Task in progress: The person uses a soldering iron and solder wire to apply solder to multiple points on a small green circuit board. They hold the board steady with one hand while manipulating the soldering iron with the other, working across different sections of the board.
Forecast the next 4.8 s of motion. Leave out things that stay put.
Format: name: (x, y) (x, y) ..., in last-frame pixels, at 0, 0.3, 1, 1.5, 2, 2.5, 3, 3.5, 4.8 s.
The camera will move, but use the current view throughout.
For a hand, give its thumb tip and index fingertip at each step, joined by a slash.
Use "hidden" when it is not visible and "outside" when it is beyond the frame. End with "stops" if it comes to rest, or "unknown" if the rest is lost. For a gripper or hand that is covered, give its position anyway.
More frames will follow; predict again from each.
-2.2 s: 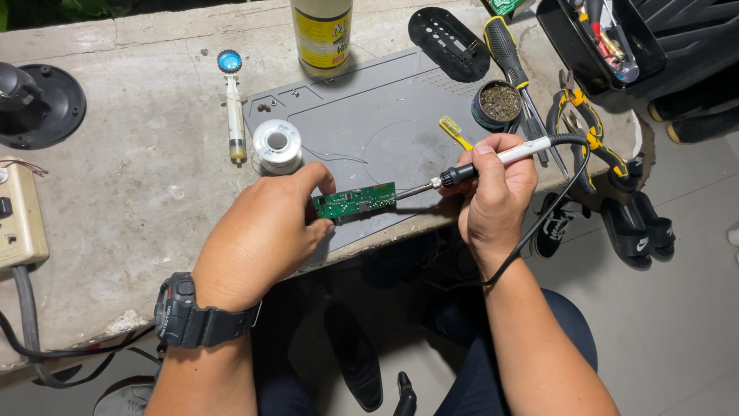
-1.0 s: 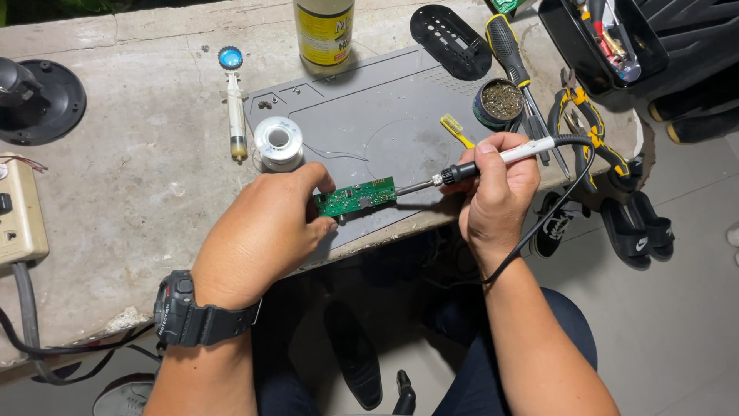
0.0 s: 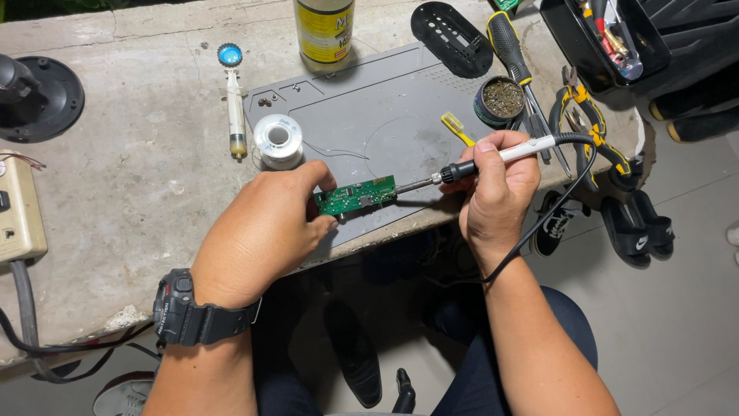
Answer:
white and black soldering iron: (487, 161) (498, 158) (491, 163) (490, 163) (489, 163) (492, 161) (695, 167) (493, 135) (584, 119)
right hand: (485, 143)/(485, 146) (500, 142)/(498, 144) (490, 144)/(489, 146) (487, 144)/(488, 146) (487, 143)/(486, 146) (491, 143)/(490, 146) (728, 179)/(686, 143) (475, 125)/(486, 117) (571, 109)/(580, 103)

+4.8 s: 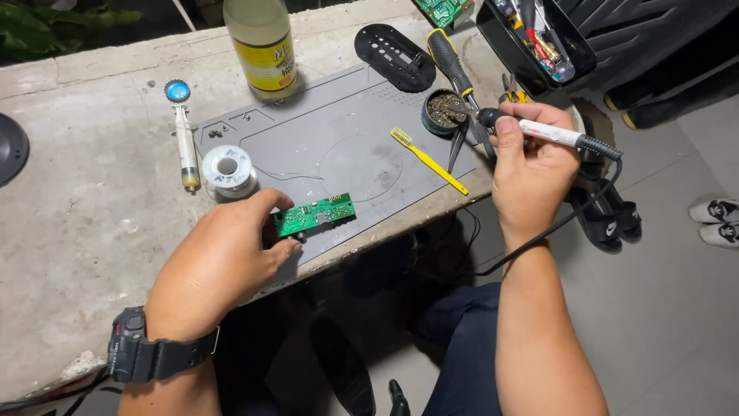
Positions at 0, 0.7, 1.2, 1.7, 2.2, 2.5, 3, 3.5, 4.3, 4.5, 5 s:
white and black soldering iron: (520, 125) (526, 125) (443, 175) stops
right hand: (507, 117)/(515, 110) (522, 109)/(524, 115) (431, 166)/(437, 161) (430, 165)/(436, 160) (427, 164)/(431, 163) stops

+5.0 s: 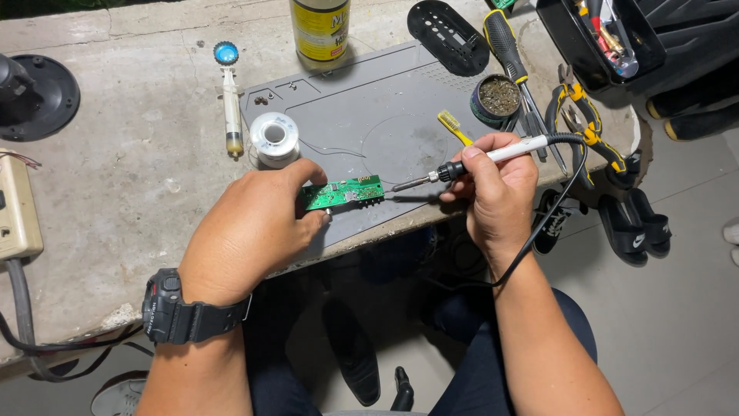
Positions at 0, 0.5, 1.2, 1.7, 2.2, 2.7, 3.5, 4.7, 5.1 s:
white and black soldering iron: (484, 161) (483, 160) (557, 151) (502, 164) (486, 167) (612, 199) (570, 113) (484, 161) (480, 162)
left hand: (317, 215)/(317, 188) (320, 216)/(318, 189) (320, 215)/(318, 191) (314, 220)/(316, 192) (318, 220)/(317, 191) (317, 217)/(312, 188) (318, 213)/(311, 189) (321, 216)/(303, 197) (322, 216)/(303, 202)
right hand: (468, 149)/(475, 149) (467, 148)/(474, 149) (548, 135)/(566, 134) (496, 148)/(496, 151) (477, 153)/(477, 159) (631, 184)/(639, 177) (561, 108)/(585, 97) (479, 148)/(482, 145) (474, 150)/(479, 144)

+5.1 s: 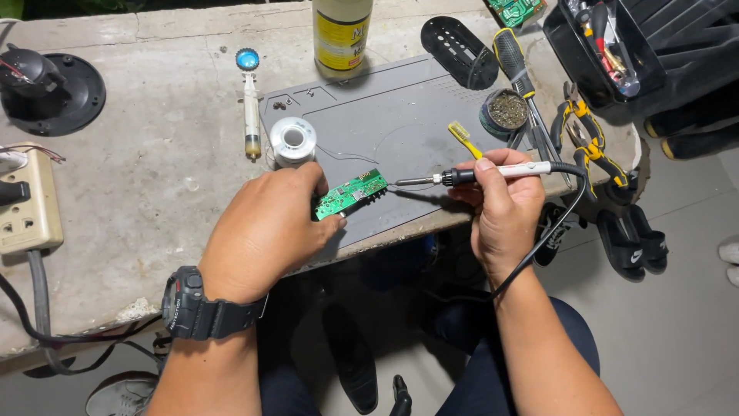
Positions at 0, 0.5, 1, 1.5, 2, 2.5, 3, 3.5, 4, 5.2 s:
white and black soldering iron: (488, 173) (487, 174) (489, 172) (487, 174) (488, 173) (486, 173) (483, 174) (484, 174) (489, 173) (514, 153)
right hand: (483, 161)/(488, 156) (480, 162)/(485, 158) (484, 160)/(488, 157) (480, 162)/(485, 157) (480, 161)/(484, 158) (478, 161)/(481, 158) (475, 162)/(479, 158) (476, 161)/(479, 158) (483, 159)/(486, 157) (493, 149)/(512, 137)

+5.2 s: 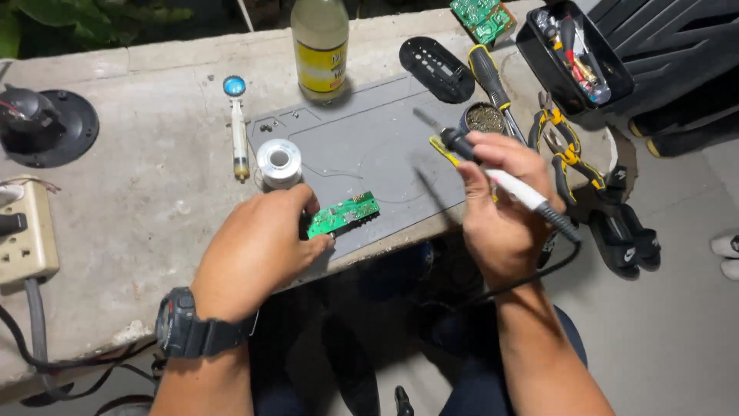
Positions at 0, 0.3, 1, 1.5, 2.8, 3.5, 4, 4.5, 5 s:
white and black soldering iron: (485, 165) (471, 184) (480, 195) (478, 190) (473, 190) stops
left hand: (324, 242)/(309, 219) (324, 242)/(311, 216) (322, 249)/(311, 225) (325, 249)/(322, 209) (329, 234)/(313, 225) stops
right hand: (465, 162)/(482, 150) (450, 179)/(462, 170) (480, 180)/(479, 184) (477, 177)/(474, 180) (468, 176)/(470, 179) stops

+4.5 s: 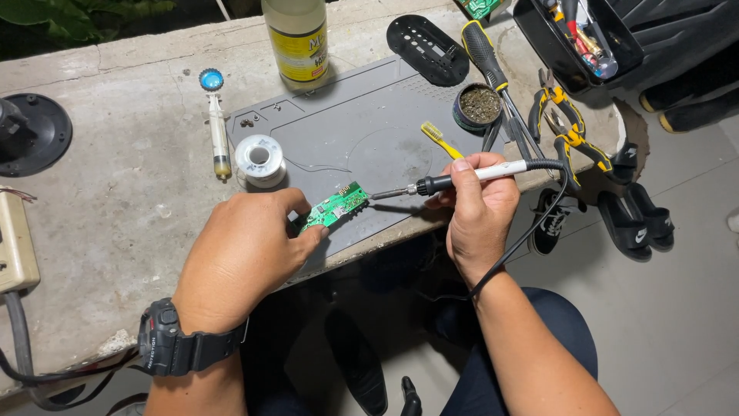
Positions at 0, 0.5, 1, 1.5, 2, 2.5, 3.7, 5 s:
white and black soldering iron: (466, 177) (467, 178) (483, 181) (475, 179) (474, 179) (471, 180) (477, 179) (481, 177)
left hand: (320, 231)/(301, 226) (321, 232)/(301, 222) (317, 235)/(306, 218) (319, 235)/(306, 218) (320, 234)/(305, 217) (318, 234)/(305, 218) (317, 233)/(306, 218) (319, 229)/(310, 207)
right hand: (460, 162)/(461, 167) (461, 162)/(461, 168) (481, 163)/(478, 167) (471, 164)/(469, 168) (470, 164)/(469, 167) (467, 165)/(466, 170) (475, 163)/(473, 167) (479, 163)/(476, 170)

